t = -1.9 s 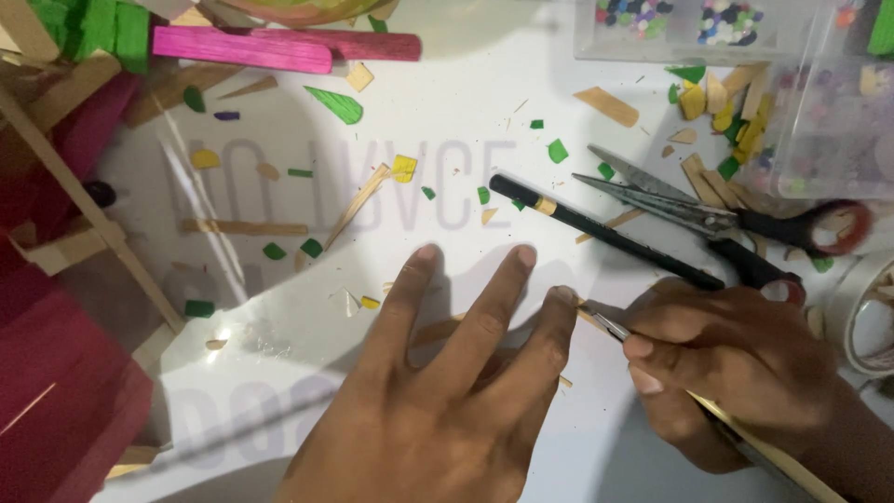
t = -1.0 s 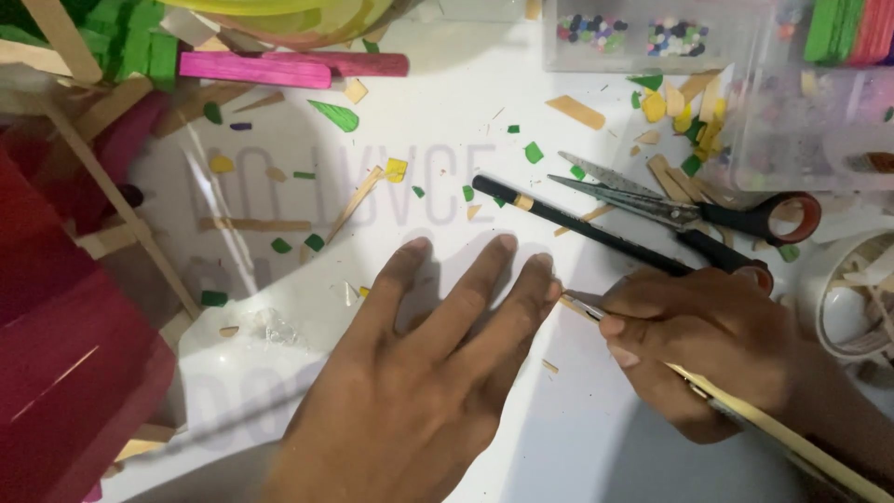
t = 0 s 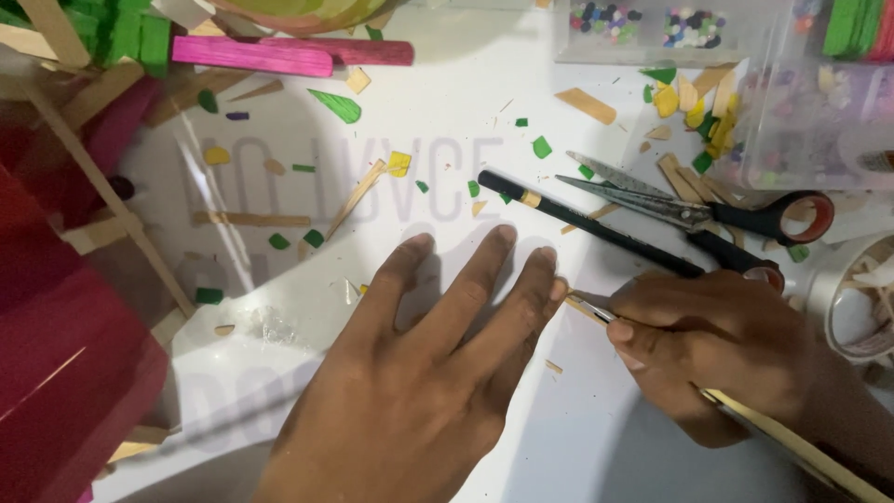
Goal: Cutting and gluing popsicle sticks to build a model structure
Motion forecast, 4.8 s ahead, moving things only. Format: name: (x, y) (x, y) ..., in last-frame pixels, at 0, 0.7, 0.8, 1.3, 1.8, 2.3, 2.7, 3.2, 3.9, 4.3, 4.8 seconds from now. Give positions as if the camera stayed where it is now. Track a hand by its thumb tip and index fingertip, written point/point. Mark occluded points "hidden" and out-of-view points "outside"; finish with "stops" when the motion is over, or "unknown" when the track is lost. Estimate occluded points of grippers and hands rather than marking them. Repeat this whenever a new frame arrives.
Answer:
yellow and black utility knife: (724, 402) (719, 405) (716, 403) (713, 404) (718, 396) (713, 408) (713, 387) (710, 389) (720, 392) (711, 394) (712, 396)
left hand: (502, 336)/(543, 267) (507, 345)/(544, 272) (508, 346)/(544, 271) (515, 345)/(546, 273) (518, 346)/(549, 271) (520, 343)/(548, 273) (514, 338)/(548, 267) (513, 340)/(556, 267) (525, 346)/(562, 264) (522, 351)/(562, 265) (517, 351)/(562, 264)
right hand: (618, 321)/(659, 366) (626, 337)/(655, 348) (624, 335)/(646, 345) (619, 334)/(644, 343) (632, 342)/(617, 334) (614, 339)/(668, 361) (623, 338)/(610, 325) (628, 339)/(600, 323) (634, 343)/(621, 330) (624, 340)/(613, 336) (617, 334)/(649, 351)

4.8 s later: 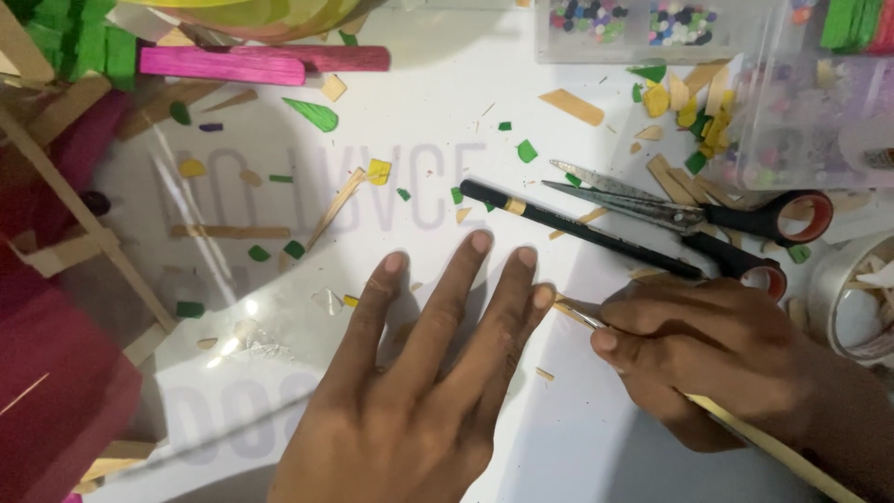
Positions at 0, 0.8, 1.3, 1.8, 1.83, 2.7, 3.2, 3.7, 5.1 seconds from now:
yellow and black utility knife: (707, 407) (705, 411) (703, 410) (706, 402) (707, 402) (707, 407) (701, 417) hidden (655, 348)
narrow plain wooden stick: (570, 312) (569, 310) (570, 309) (567, 307) (567, 307) (570, 308) (569, 305) (596, 368) (472, 434)
black pencil: (581, 229) (581, 229) (581, 229) (581, 229) (581, 229) (581, 229) (581, 229) (581, 229) (542, 222)
left hand: (501, 363)/(548, 272) (509, 363)/(548, 272) (551, 385)/(527, 359) (555, 381)/(517, 380) (557, 380)/(518, 380) (559, 381)/(522, 376) (564, 383)/(524, 377) (533, 356)/(528, 350) (395, 478)/(380, 455)
right hand: (610, 341)/(643, 359) (614, 349)/(599, 340) (616, 355)/(582, 333) (625, 363)/(591, 329) (622, 356)/(588, 329) (620, 352)/(621, 353) (608, 356)/(624, 361) unknown

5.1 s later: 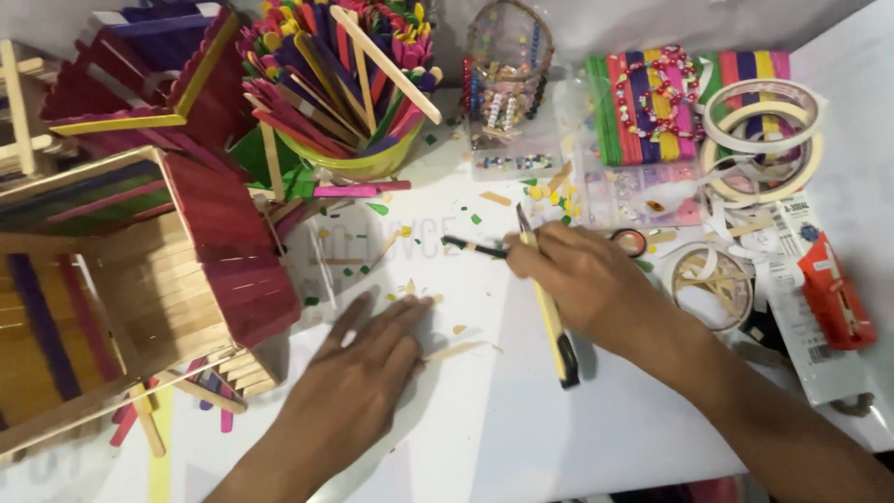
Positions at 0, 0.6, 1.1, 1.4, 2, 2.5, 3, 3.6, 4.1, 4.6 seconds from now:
yellow and black utility knife: (549, 310) (632, 315) (632, 327) (701, 411) (618, 351) (611, 403) (639, 387) (562, 341) (559, 330) (544, 326)
narrow plain wooden stick: (453, 351) (453, 351) (501, 339) (536, 331) (488, 341) (542, 356) (520, 328) (513, 302) (517, 291) (506, 291)
black pencil: (482, 249) (522, 308) (480, 322) (459, 331) stops
black and red scissors: (624, 242) (572, 262) (583, 276) (625, 349) (597, 355) (565, 349) (602, 291) (600, 271) stops
left hand: (413, 365)/(406, 367) (504, 367)/(504, 343) (444, 340)/(448, 331) (509, 346)/(487, 337) (468, 347)/(461, 334) (518, 361)/(506, 348) (498, 332)/(489, 318) (486, 284)/(491, 285) (478, 280)/(492, 275) (488, 286)/(476, 290)
right hand: (553, 261)/(518, 255) (618, 275)/(613, 268) (622, 294)/(623, 287) (661, 380)/(671, 366) (604, 305)/(604, 298) (556, 384)/(579, 345) (586, 341)/(630, 353) (527, 323)/(541, 319) (525, 301)/(543, 306) (511, 295)/(527, 299)

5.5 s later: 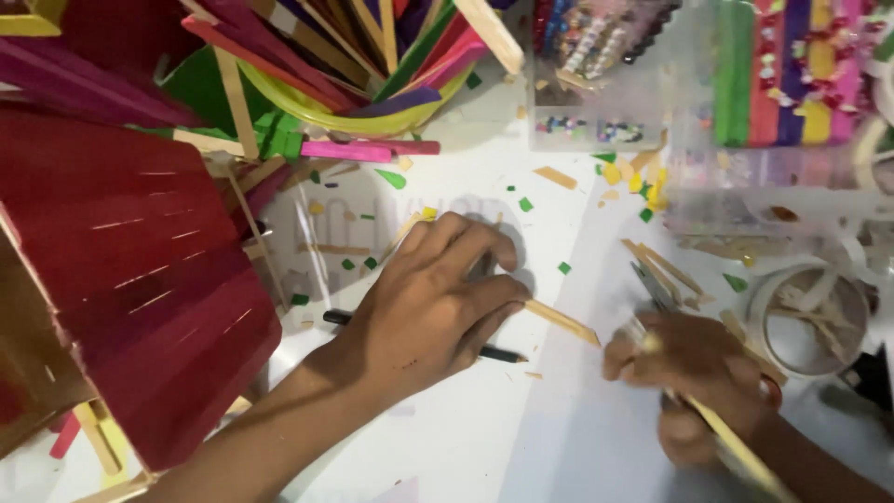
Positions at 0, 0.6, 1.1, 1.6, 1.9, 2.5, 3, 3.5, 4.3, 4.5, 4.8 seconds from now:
yellow and black utility knife: (705, 412) (719, 394) (653, 379) (636, 365) (643, 379) (621, 367) (634, 379) (651, 374) (647, 375) (648, 379) (637, 392)
narrow plain wooden stick: (562, 320) (560, 312) (532, 302) (531, 302) (529, 304) (531, 304) (536, 309) (540, 306) (537, 309) (537, 310) (532, 301)
left hand: (519, 295)/(516, 298) (517, 290)/(517, 297) (503, 285)/(512, 297) (493, 295)/(509, 301) (492, 289)/(509, 300) (497, 293)/(505, 303) (495, 284)/(507, 294) (491, 261)/(515, 271) (505, 266)/(505, 285) stops
right hand: (661, 414)/(630, 377) (635, 357)/(621, 333) (590, 342)/(586, 346) (568, 320)/(594, 336) (572, 330)/(600, 352) (562, 328)/(563, 332) (591, 354)/(581, 336) (583, 334)/(571, 311) (579, 328)/(566, 313) (579, 324)/(557, 308) (565, 320)/(584, 337)

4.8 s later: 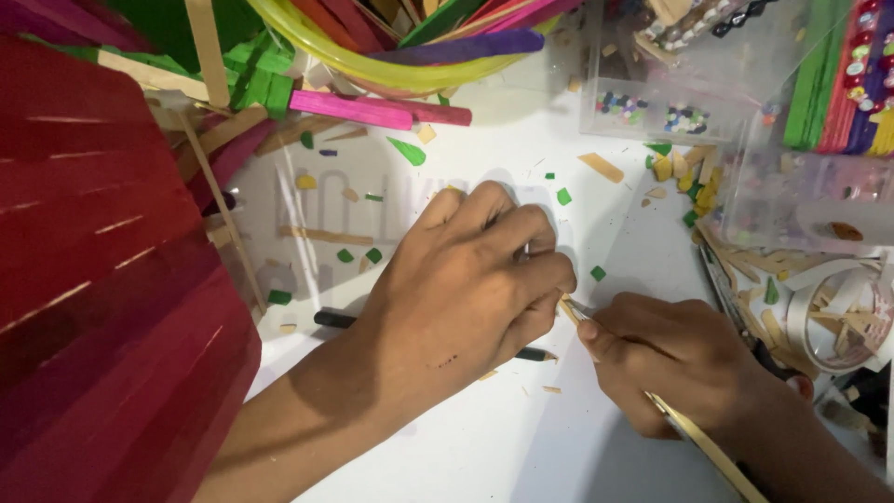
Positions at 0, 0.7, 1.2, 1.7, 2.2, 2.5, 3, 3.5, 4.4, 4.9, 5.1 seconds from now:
yellow and black utility knife: (677, 421) (688, 416) (702, 420) (746, 407) (724, 405) (728, 403) (708, 372) (471, 452) (841, 398) (743, 394) (735, 388)
narrow plain wooden stick: (574, 316) (580, 322) (586, 322) (599, 321) (595, 320) (598, 324) (598, 324) (605, 321) (619, 314) (601, 303) (597, 301)
left hand: (543, 277)/(546, 292) (558, 275)/(550, 297) (565, 277)/(565, 293) (557, 264)/(563, 282) (557, 264)/(559, 282) (530, 264)/(567, 272) (518, 277)/(571, 267) (547, 295)/(568, 255) (577, 275)/(573, 277) (546, 250)/(571, 272) (553, 253)/(562, 272)
right hand: (596, 333)/(615, 353) (604, 333)/(588, 323) (604, 329)/(600, 334) (648, 353)/(627, 324) (627, 335)/(613, 319) (622, 333)/(612, 321) (645, 336)/(635, 314) (339, 469)/(433, 385) (751, 341)/(689, 300) (616, 320)/(617, 305) (612, 309)/(617, 297)

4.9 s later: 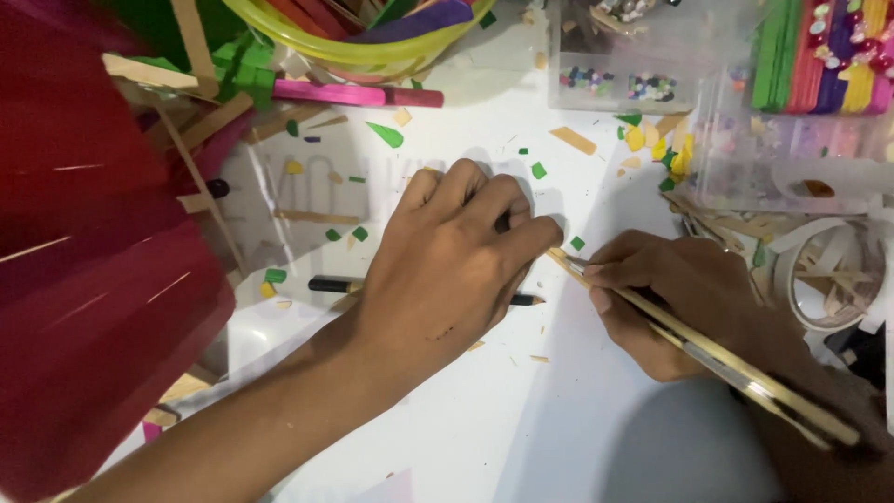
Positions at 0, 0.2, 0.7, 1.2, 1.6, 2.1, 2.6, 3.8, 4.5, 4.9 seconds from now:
yellow and black utility knife: (715, 352) (711, 349) (711, 353) (686, 350) (707, 356) (704, 362) (683, 369) (694, 367) stops
left hand: (518, 222)/(542, 242) (524, 225)/(534, 242) (496, 222)/(529, 242) (534, 225)/(539, 240) (527, 225)/(532, 247) (531, 222)/(534, 247) (530, 228)/(539, 247) (539, 222)/(531, 246) stops
right hand: (596, 290)/(594, 275) (594, 282)/(596, 270) (603, 284)/(583, 271) (588, 286)/(587, 287) (601, 291)/(595, 286) (600, 284)/(585, 281) (597, 283)/(583, 287) (611, 302)/(588, 282) (593, 289)/(584, 284) (602, 296)/(592, 288)

